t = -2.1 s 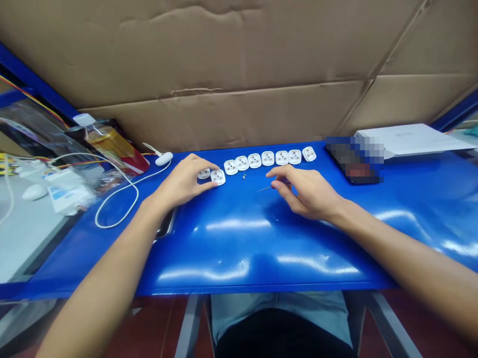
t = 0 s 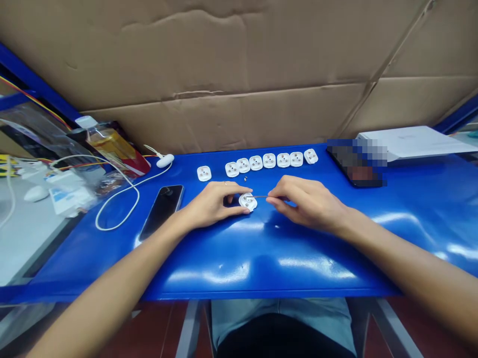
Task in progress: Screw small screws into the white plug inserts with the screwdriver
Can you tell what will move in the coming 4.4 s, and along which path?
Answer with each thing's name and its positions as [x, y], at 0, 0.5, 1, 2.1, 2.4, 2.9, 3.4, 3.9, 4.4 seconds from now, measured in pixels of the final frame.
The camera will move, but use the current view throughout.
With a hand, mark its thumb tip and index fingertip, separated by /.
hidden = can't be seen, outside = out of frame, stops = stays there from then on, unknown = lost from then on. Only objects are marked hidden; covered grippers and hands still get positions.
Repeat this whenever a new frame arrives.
right hand: [270, 201]/[271, 204] [270, 193]/[274, 193] [271, 199]/[268, 192] [272, 199]/[263, 194] [268, 201]/[264, 193] [270, 198]/[266, 191] [269, 199]/[266, 191] [268, 200]/[264, 187] [273, 198]/[266, 192]

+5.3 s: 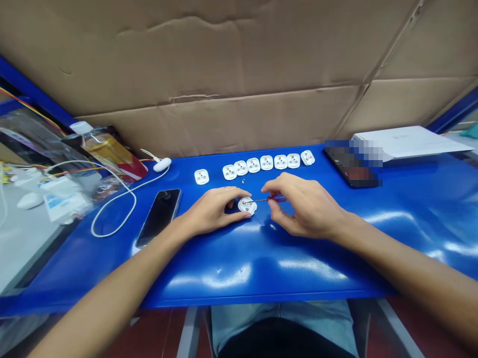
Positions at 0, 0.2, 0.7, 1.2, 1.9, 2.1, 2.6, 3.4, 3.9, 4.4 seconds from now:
small red-handled screwdriver: [269, 199] [269, 199] [267, 204] [271, 197] [271, 193] [272, 193] [281, 180] [276, 190] [269, 196] [271, 196]
left hand: [252, 216]/[252, 198] [251, 216]/[252, 198] [252, 216]/[252, 199] [249, 213]/[251, 193] [248, 200]/[249, 197] [247, 199]/[248, 196] [243, 183]/[246, 182] [242, 188]/[240, 190] [251, 202]/[250, 205] [253, 205]/[250, 209]
right hand: [273, 200]/[264, 195] [268, 201]/[263, 191] [273, 207]/[260, 204] [276, 197]/[267, 195] [278, 194]/[266, 192] [278, 193]/[267, 191] [287, 180]/[279, 175] [277, 186]/[281, 185] [268, 197]/[271, 196] [271, 193]/[270, 190]

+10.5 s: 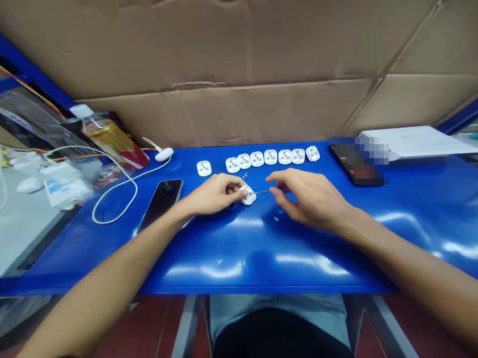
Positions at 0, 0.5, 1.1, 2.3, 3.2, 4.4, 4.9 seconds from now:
small red-handled screwdriver: [271, 192] [270, 191] [271, 178] [277, 188] [271, 194] stops
left hand: [253, 194]/[251, 198] [253, 193]/[251, 197] [249, 180]/[248, 176] [241, 182]/[241, 183] [252, 207]/[250, 191] stops
right hand: [273, 190]/[266, 183] [272, 192]/[267, 187] [279, 183]/[268, 178] [282, 188]/[272, 181] [272, 194]/[264, 188] [268, 198]/[268, 193] [270, 196]/[267, 194]

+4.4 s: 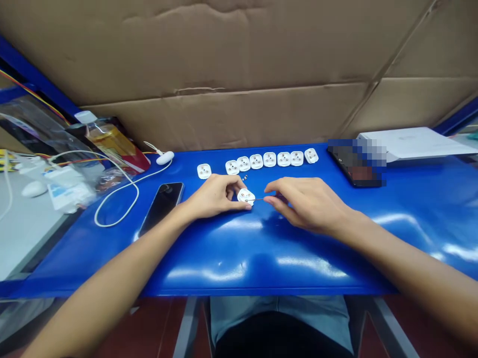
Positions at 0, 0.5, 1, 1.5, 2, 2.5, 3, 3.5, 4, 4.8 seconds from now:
right hand: [268, 199]/[268, 194] [269, 198]/[266, 196] [275, 199]/[265, 198] [274, 198]/[264, 195] [276, 200]/[264, 191] [270, 202]/[263, 186] [270, 199]/[266, 188] [275, 197]/[268, 192] [276, 201]/[264, 196] [278, 191]/[265, 186]

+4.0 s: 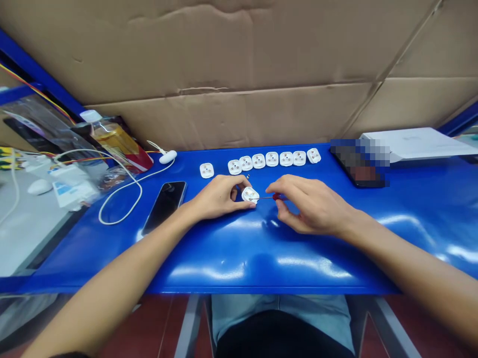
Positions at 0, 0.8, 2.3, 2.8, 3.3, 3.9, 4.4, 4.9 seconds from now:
white plug insert: [250, 196] [250, 196] [250, 196] [250, 196] [250, 196] [250, 196] [231, 182] [222, 170]
small red-handled screwdriver: [274, 197] [269, 193] [275, 197] [279, 189] [280, 190] [287, 195] [282, 200] [284, 200]
left hand: [258, 207]/[252, 193] [257, 207]/[253, 192] [245, 177]/[244, 171] [258, 194]/[254, 195] [243, 175]/[241, 177] [249, 180]/[243, 181] [234, 179]/[231, 179] [225, 164]/[225, 165]
right hand: [279, 201]/[267, 196] [280, 190]/[267, 186] [282, 185]/[273, 188] [297, 184]/[284, 184] [293, 178]/[284, 180] [288, 183]/[278, 185] [286, 189]/[276, 191] [285, 190]/[276, 192]

